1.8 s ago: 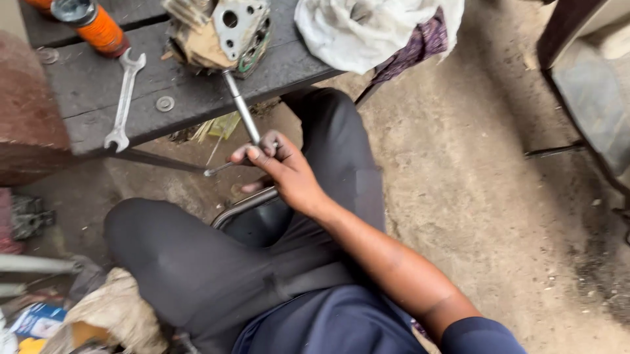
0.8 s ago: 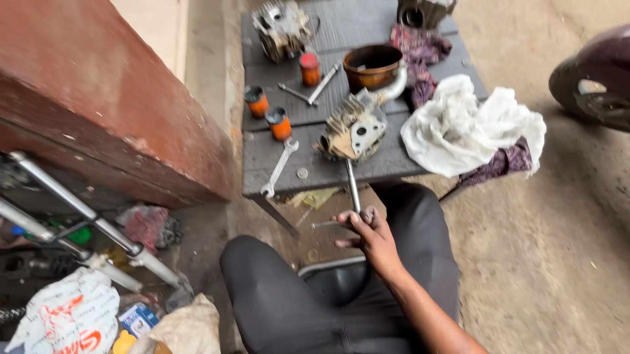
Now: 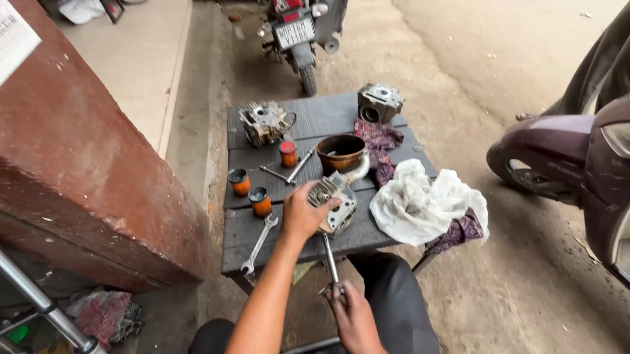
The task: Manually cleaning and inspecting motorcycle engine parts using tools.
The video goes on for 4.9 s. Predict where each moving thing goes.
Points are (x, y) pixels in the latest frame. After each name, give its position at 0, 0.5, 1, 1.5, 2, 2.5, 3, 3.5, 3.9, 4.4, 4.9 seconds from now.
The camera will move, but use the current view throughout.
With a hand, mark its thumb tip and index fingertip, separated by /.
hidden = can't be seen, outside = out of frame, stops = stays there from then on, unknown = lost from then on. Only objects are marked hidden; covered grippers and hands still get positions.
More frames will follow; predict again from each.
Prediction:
left hand: (339, 202)/(319, 182) (336, 199)/(313, 190) (330, 195)/(312, 184) (336, 189)/(315, 182) (338, 190)/(316, 182) (336, 190)/(316, 181) (342, 196)/(321, 188) (341, 196)/(321, 188) (339, 196)/(320, 189) (335, 197)/(316, 191) (338, 189)/(318, 183)
right hand: (333, 296)/(335, 297) (330, 292)/(331, 295) (346, 284)/(336, 283) (352, 288)/(361, 258) (330, 317)/(326, 292) (311, 335)/(317, 283) (347, 313)/(358, 282) (322, 334)/(331, 282) (319, 343)/(325, 293) (339, 311)/(364, 273) (324, 327)/(328, 286)

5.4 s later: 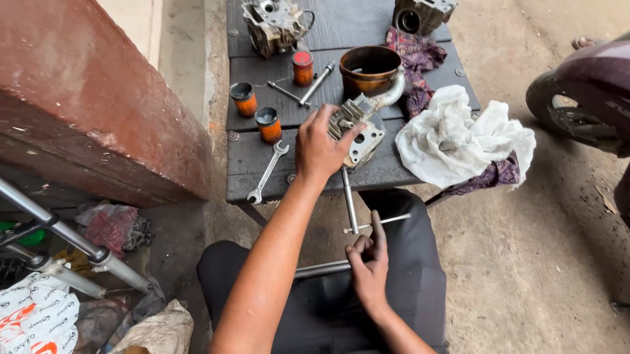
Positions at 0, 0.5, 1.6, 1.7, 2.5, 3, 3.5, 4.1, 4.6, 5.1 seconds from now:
right hand: (348, 251)/(369, 218) (328, 268)/(335, 227) (324, 278)/(332, 234) (334, 268)/(350, 224) (346, 255)/(359, 226) (333, 273)/(335, 227) (345, 260)/(356, 227) (352, 260)/(365, 221) (324, 278)/(332, 235) (321, 277)/(334, 233)

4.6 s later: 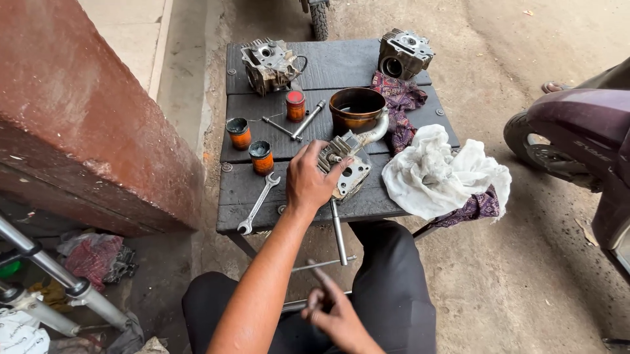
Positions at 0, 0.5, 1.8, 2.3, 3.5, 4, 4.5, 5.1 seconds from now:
right hand: (315, 308)/(323, 264) (312, 306)/(325, 261) (310, 309)/(313, 265) (330, 293)/(351, 251) (329, 284)/(329, 274) (330, 307)/(332, 255) (334, 281)/(338, 272) (345, 277)/(368, 242)

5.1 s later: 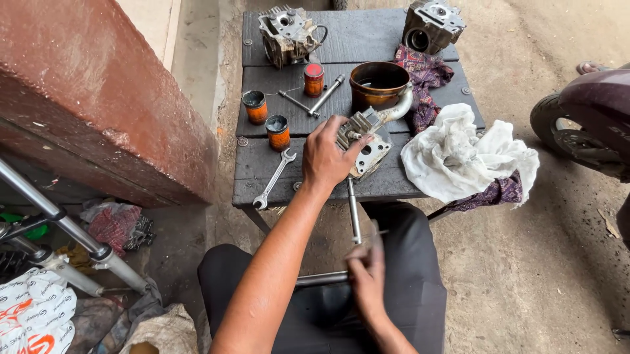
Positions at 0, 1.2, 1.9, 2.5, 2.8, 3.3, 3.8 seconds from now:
right hand: (353, 257)/(378, 223) (330, 272)/(335, 239) (358, 260)/(378, 222) (347, 276)/(363, 231) (342, 286)/(339, 235) (359, 261)/(375, 221) (335, 278)/(340, 245)

